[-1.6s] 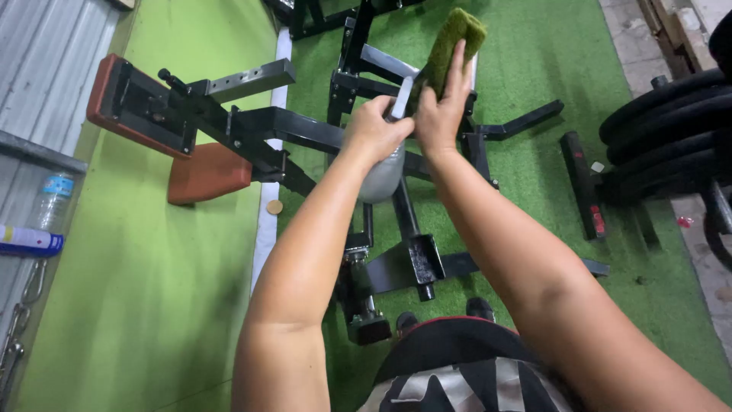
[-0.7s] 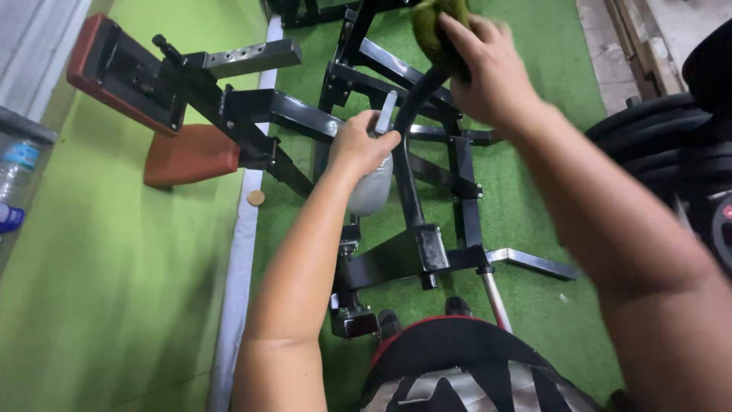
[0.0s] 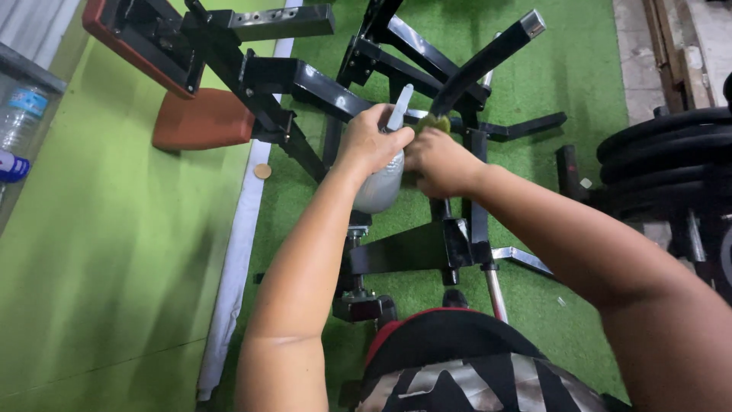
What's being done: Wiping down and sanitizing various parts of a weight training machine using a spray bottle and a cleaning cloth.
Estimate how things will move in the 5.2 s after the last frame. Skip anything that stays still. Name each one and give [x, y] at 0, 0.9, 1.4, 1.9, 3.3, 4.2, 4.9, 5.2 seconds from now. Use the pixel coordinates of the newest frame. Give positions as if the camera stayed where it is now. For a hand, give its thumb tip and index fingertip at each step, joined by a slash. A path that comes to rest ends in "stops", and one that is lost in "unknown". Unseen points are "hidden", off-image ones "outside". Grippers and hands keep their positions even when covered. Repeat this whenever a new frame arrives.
translucent spray bottle with grey trigger: [383, 164] [396, 181] [414, 163] [414, 162] [378, 182] [368, 209] [506, 237] [572, 264]
olive green cleaning cloth: [431, 126] [444, 148] outside [517, 23] [478, 37] [459, 154] [504, 242] [538, 254]
left hand: [408, 130]/[400, 113] [425, 148]/[413, 132] [447, 127]/[432, 112] [445, 128]/[431, 114] [404, 149]/[391, 133] [396, 184]/[390, 166] [535, 214]/[524, 167] [593, 253]/[578, 216]
right hand: [425, 184]/[405, 174] [467, 190]/[435, 174] [534, 68]/[536, 16] outside [498, 56]/[473, 34] [477, 166]/[468, 136] [533, 252]/[501, 220] [567, 239]/[529, 233]

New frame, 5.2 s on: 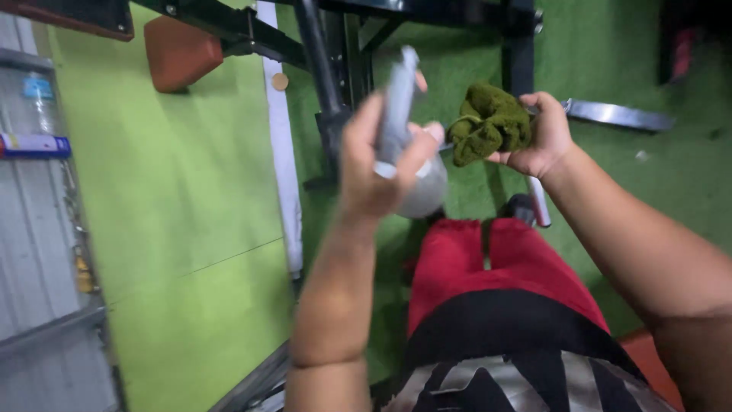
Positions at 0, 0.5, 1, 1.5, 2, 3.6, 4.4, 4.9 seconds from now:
translucent spray bottle with grey trigger: [409, 154] [401, 231] [385, 235] [385, 228] [376, 218] [457, 190] [473, 198] [482, 197]
olive green cleaning cloth: [489, 124] [388, 113] [370, 138] [359, 150] [375, 144] hidden [527, 139] [534, 167]
left hand: [434, 135]/[419, 85] [404, 219]/[392, 206] [383, 221]/[367, 207] [387, 215]/[376, 198] [377, 203]/[372, 192] [465, 181]/[460, 169] [480, 191]/[477, 179] [491, 190]/[488, 177]
right hand: [522, 95]/[482, 98] [408, 121]/[391, 94] [379, 158]/[371, 130] [360, 166]/[359, 148] [372, 170]/[366, 146] unknown

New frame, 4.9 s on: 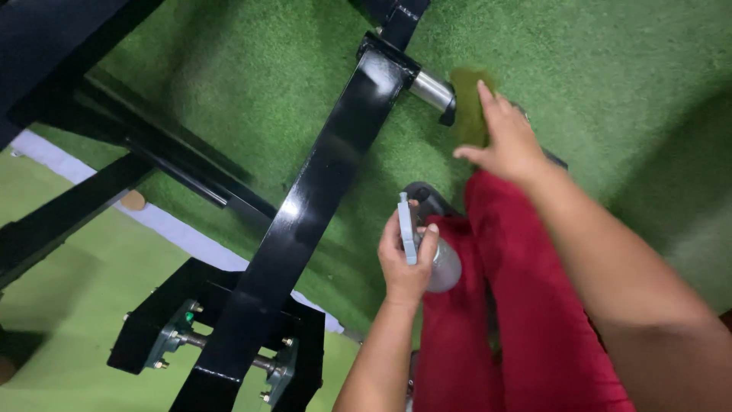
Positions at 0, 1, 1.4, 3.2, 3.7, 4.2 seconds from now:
translucent spray bottle with grey trigger: [428, 252] [444, 269] [444, 275] outside [481, 28] outside
olive green cleaning cloth: [470, 105] [479, 109] [506, 126] hidden hidden hidden
left hand: [432, 228]/[411, 204] [451, 243]/[430, 216] [450, 249]/[430, 224] outside outside outside
right hand: [472, 125]/[498, 67] [466, 152]/[487, 92] [492, 163]/[515, 111] unknown

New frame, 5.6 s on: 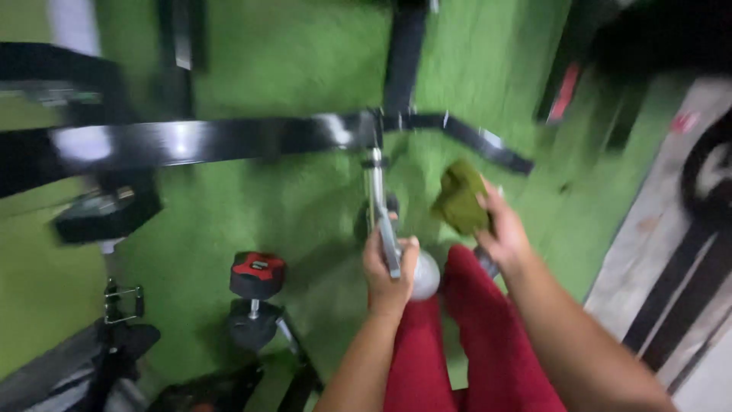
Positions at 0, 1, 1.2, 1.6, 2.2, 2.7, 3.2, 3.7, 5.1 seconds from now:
translucent spray bottle with grey trigger: [409, 265] [145, 252] outside hidden hidden hidden hidden hidden hidden
olive green cleaning cloth: [462, 198] outside hidden hidden hidden hidden hidden hidden hidden
left hand: [412, 242]/[393, 217] [122, 159]/[40, 41] outside unknown
right hand: [479, 197]/[470, 173] outside unknown

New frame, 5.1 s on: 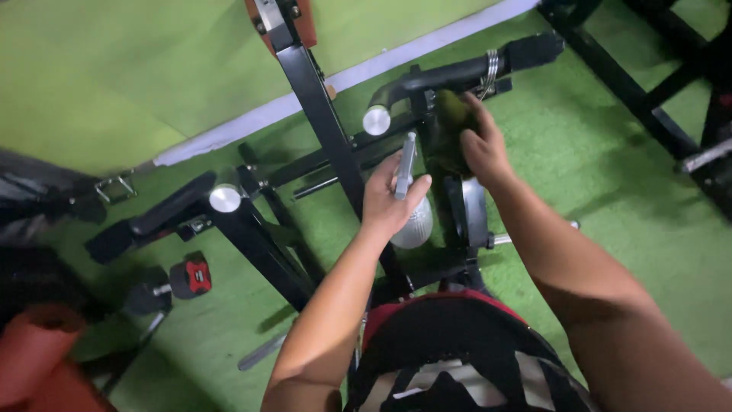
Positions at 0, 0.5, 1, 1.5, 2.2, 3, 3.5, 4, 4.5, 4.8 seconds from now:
translucent spray bottle with grey trigger: [411, 206] [432, 210] [402, 215] [380, 223] [454, 170] [394, 211] [363, 232] [351, 250] [281, 281] [260, 288]
olive green cleaning cloth: [452, 124] [456, 71] [413, 125] [402, 105] [484, 133] [416, 155] [419, 169] [441, 204] [308, 251] [283, 243]
metal spring collar clip: [491, 73] [491, 73] [491, 73] [491, 73] [489, 70] [407, 90] [379, 108] [372, 124] [221, 212] [202, 205]
left hand: [428, 180]/[409, 151] [446, 181]/[424, 158] [414, 189]/[394, 162] [395, 199]/[379, 170] [471, 149]/[458, 120] [408, 188]/[389, 163] [377, 206]/[357, 178] [368, 234]/[346, 195] [289, 258]/[261, 232] [260, 262]/[233, 242]
right hand: [467, 134]/[466, 94] [448, 103]/[451, 57] [436, 130]/[420, 90] [417, 116]/[407, 79] [470, 105]/[480, 103] [406, 119]/[404, 128] [406, 126]/[410, 144] [423, 147]/[429, 167] [281, 234]/[294, 233] [247, 221]/[266, 217]

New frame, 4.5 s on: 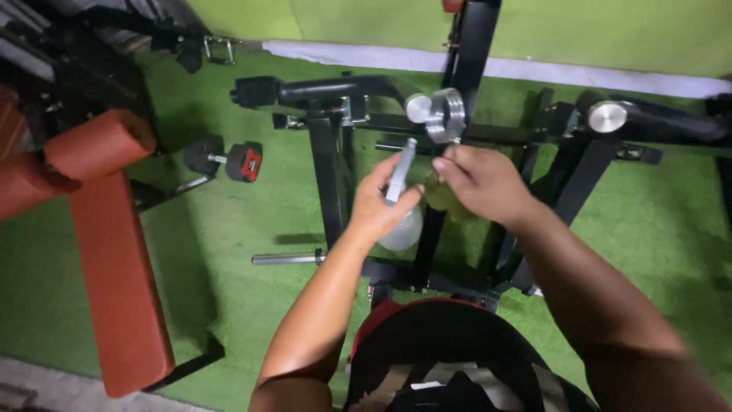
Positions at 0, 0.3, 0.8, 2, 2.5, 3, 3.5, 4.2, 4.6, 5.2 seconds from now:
translucent spray bottle with grey trigger: [400, 209] [378, 205] [337, 173] [506, 207] [575, 202] [598, 214] [607, 225] [540, 218] [547, 212] [585, 221]
olive green cleaning cloth: [448, 198] [413, 178] hidden [607, 106] [653, 119] [622, 100] [726, 140] [587, 127] [668, 143] [596, 107]
metal spring collar clip: [446, 117] [405, 101] [321, 89] [291, 97] stops
left hand: [422, 194]/[409, 157] [395, 182]/[378, 151] [349, 147]/[331, 125] [542, 201]/[537, 158] [596, 187]/[587, 120] [615, 195]/[586, 120] [619, 211]/[586, 143] [560, 203]/[530, 135] [567, 196]/[546, 127] [604, 212]/[587, 133]
right hand: [438, 169]/[443, 175] [398, 140]/[411, 147] [330, 131]/[334, 130] [597, 154]/[615, 105] [639, 159]/[677, 113] [618, 144]/[621, 99] [716, 171]/outside [598, 135]/[605, 93] [701, 159]/[700, 94] [611, 102]/[570, 84]

